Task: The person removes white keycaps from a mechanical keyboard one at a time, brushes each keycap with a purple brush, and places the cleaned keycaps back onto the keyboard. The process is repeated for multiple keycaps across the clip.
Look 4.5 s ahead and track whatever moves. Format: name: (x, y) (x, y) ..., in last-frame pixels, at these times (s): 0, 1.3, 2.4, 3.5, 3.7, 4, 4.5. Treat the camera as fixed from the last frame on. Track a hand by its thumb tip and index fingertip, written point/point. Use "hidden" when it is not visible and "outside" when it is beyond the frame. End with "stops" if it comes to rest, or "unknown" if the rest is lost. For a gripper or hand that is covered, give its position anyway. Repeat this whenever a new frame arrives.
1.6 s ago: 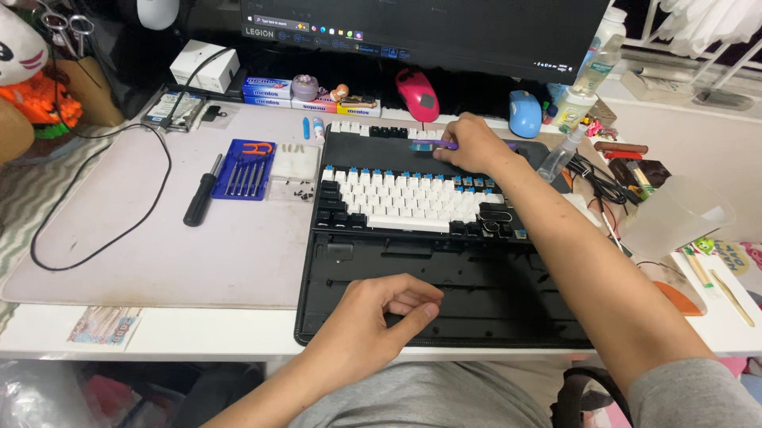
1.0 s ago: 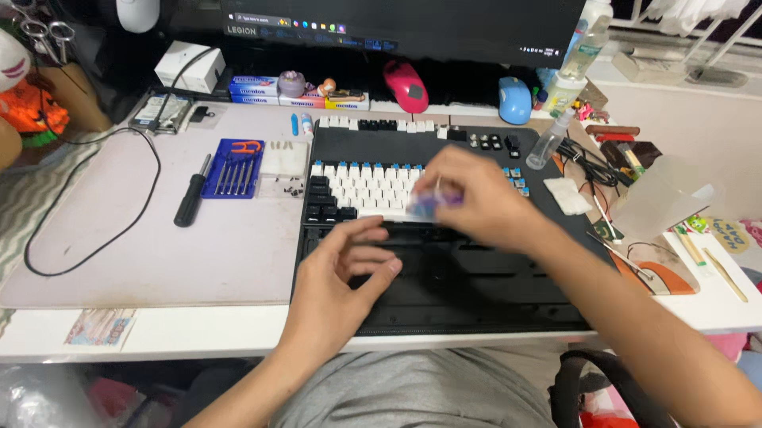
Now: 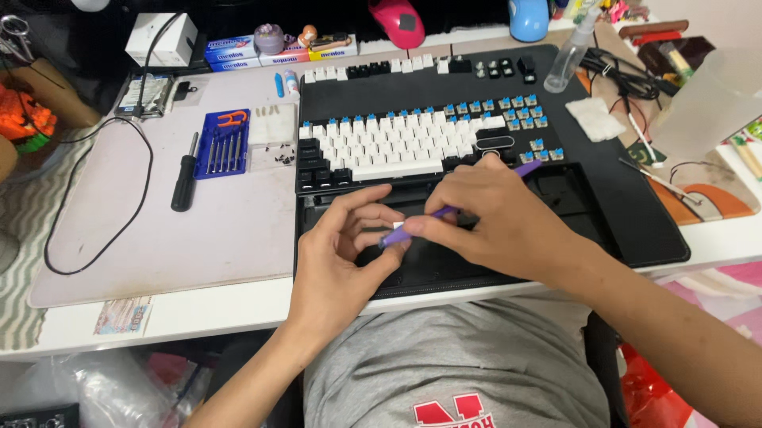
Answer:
purple toothbrush with blue bristles: (458, 206) (465, 196) (482, 180) (447, 222) (447, 224) (446, 223) (456, 216)
left hand: (405, 245)/(388, 191) (400, 244)/(374, 185) (404, 245)/(371, 186) (413, 246)/(382, 187) (413, 244)/(382, 188) (414, 244)/(383, 185) (415, 244)/(373, 176)
right hand: (407, 233)/(430, 230) (408, 213)/(435, 215) (408, 215)/(445, 204) (414, 238)/(430, 250) (415, 239)/(432, 250) (417, 238)/(427, 250) (421, 235)/(403, 226)

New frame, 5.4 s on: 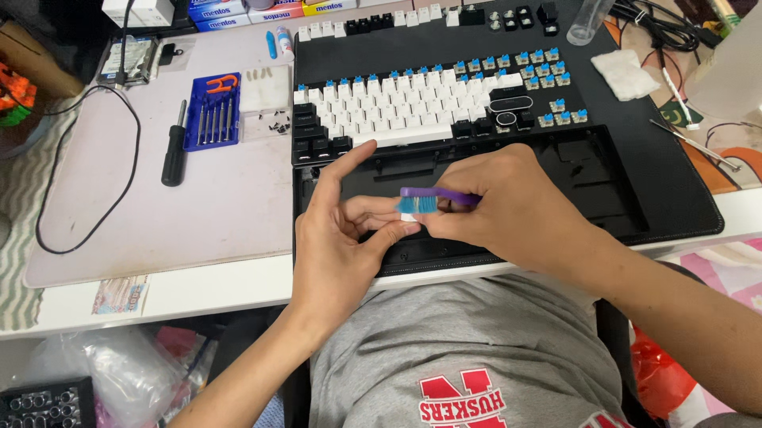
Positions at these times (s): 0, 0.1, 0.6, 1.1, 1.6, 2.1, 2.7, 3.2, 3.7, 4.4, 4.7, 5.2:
purple toothbrush with blue bristles: (474, 200) (473, 200) (489, 159) (484, 169) (491, 155) (477, 167) (493, 165) (496, 161) (516, 142) (544, 89) (507, 60) (502, 62)
white keycap: (410, 216) (412, 217) (407, 205) (399, 195) (403, 204) (395, 208) (393, 204) (385, 195) (403, 197) hidden hidden hidden
left hand: (416, 226)/(372, 144) (416, 226)/(372, 146) (413, 220)/(381, 154) (410, 218)/(352, 133) (412, 221)/(354, 137) (408, 224)/(359, 145) (409, 216)/(362, 141) (398, 209)/(375, 156) (404, 218)/(393, 166) (406, 212)/(402, 169) (424, 236)/(424, 216) (425, 236)/(422, 222)
right hand: (412, 222)/(471, 220) (432, 216)/(479, 215) (436, 174)/(435, 150) (430, 199)/(448, 191) (423, 188)/(447, 176) (415, 199)/(439, 191) (424, 192)/(449, 185) (430, 184)/(454, 180) (446, 157)/(470, 151) (489, 102)/(493, 84) (468, 81)/(464, 68) (474, 81)/(459, 72)

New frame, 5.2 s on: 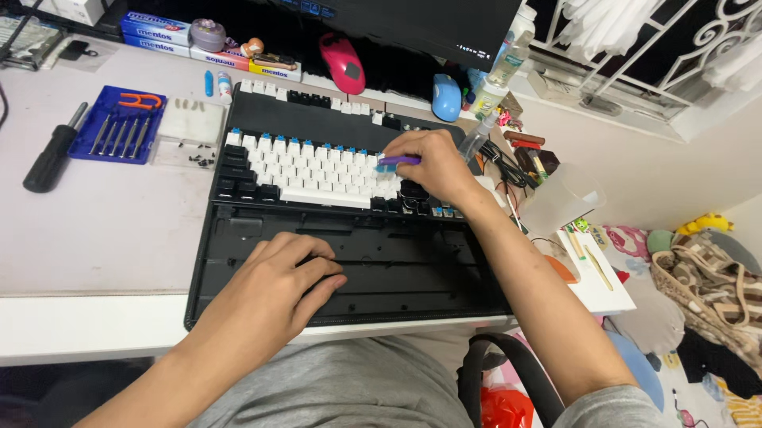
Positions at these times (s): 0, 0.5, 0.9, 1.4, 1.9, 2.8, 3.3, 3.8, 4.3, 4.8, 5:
purple toothbrush with blue bristles: (414, 160) (406, 170) (397, 148) (387, 118) (386, 150) (399, 222) (405, 213) (404, 218) (394, 230) (394, 230) (399, 226)
white keycap: (377, 118) (377, 118) (377, 118) hidden hidden (312, 244) (306, 240) (308, 242) (303, 243) (309, 228) (307, 226)
left hand: (341, 287)/(339, 275) (341, 285)/(337, 274) (340, 285)/(338, 274) (341, 287)/(339, 278) (325, 256)/(314, 210) (329, 262)/(312, 205) (328, 259)/(300, 191) (327, 261)/(308, 199) (327, 256)/(318, 232) (316, 248)/(321, 218) (313, 245)/(322, 213)
right hand: (392, 168)/(382, 158) (395, 175)/(382, 171) (380, 156)/(380, 164) (384, 127)/(382, 118) (363, 163)/(362, 147) (354, 253)/(357, 227) (345, 231)/(360, 226) (343, 233)/(370, 240) (340, 240)/(368, 259) stops

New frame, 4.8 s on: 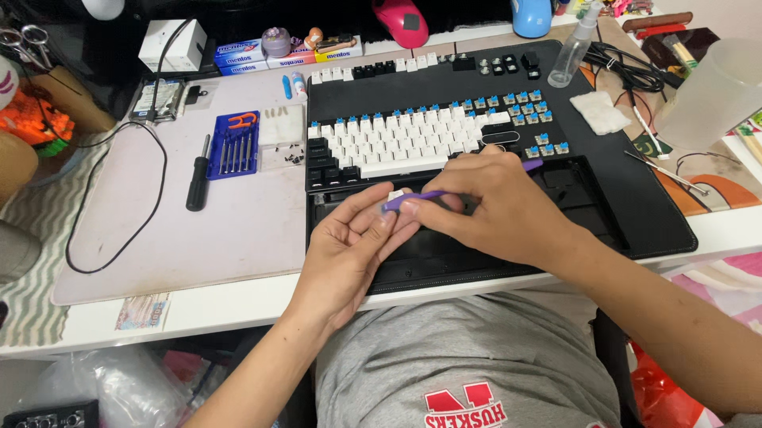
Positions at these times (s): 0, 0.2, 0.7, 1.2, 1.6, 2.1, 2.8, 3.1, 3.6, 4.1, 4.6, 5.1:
purple toothbrush with blue bristles: (462, 185) (467, 180) (464, 183) (480, 172) (484, 173) (477, 182) (472, 184) (457, 231) (497, 173) (506, 109) (503, 118) (516, 68)
white keycap: (395, 197) (394, 195) (399, 209) (394, 199) (395, 211) (403, 222) (393, 211) (417, 214) hidden hidden hidden hidden
left hand: (389, 218)/(391, 188) (386, 216)/(391, 183) (393, 219)/(401, 191) (387, 213)/(387, 184) (400, 226)/(367, 165) (407, 231)/(366, 164) (401, 223)/(366, 163) (397, 218)/(401, 192) (403, 220)/(404, 195) (436, 258)/(433, 245) stops
right hand: (408, 207)/(444, 219) (409, 210)/(441, 217) (408, 198)/(455, 215) (414, 201)/(446, 200) (415, 209)/(451, 201) (409, 216)/(440, 212) (424, 239)/(430, 197) (401, 220)/(407, 209) (449, 157)/(448, 153) (494, 113)/(471, 110) (476, 118)/(477, 127) (498, 81)/(491, 80)

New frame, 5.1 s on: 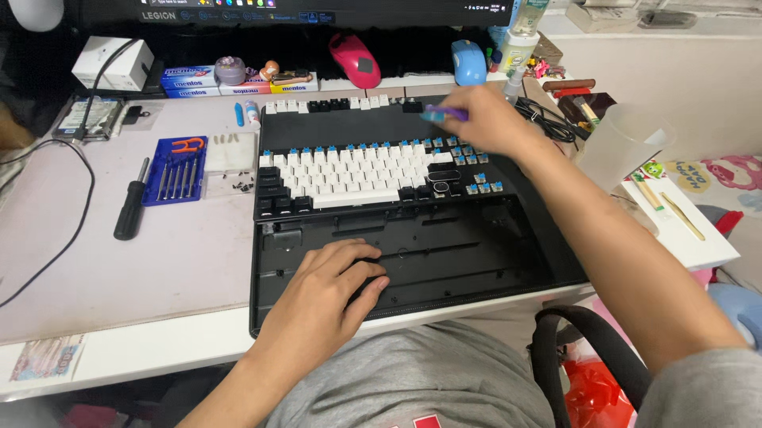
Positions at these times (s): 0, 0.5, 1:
purple toothbrush with blue bristles: (457, 114) (432, 101) (406, 112)
left hand: (384, 286)/(381, 276) (380, 286)/(379, 275) (361, 260)/(358, 230)
right hand: (443, 124)/(436, 123) (412, 114)/(409, 98) (392, 120)/(385, 97)

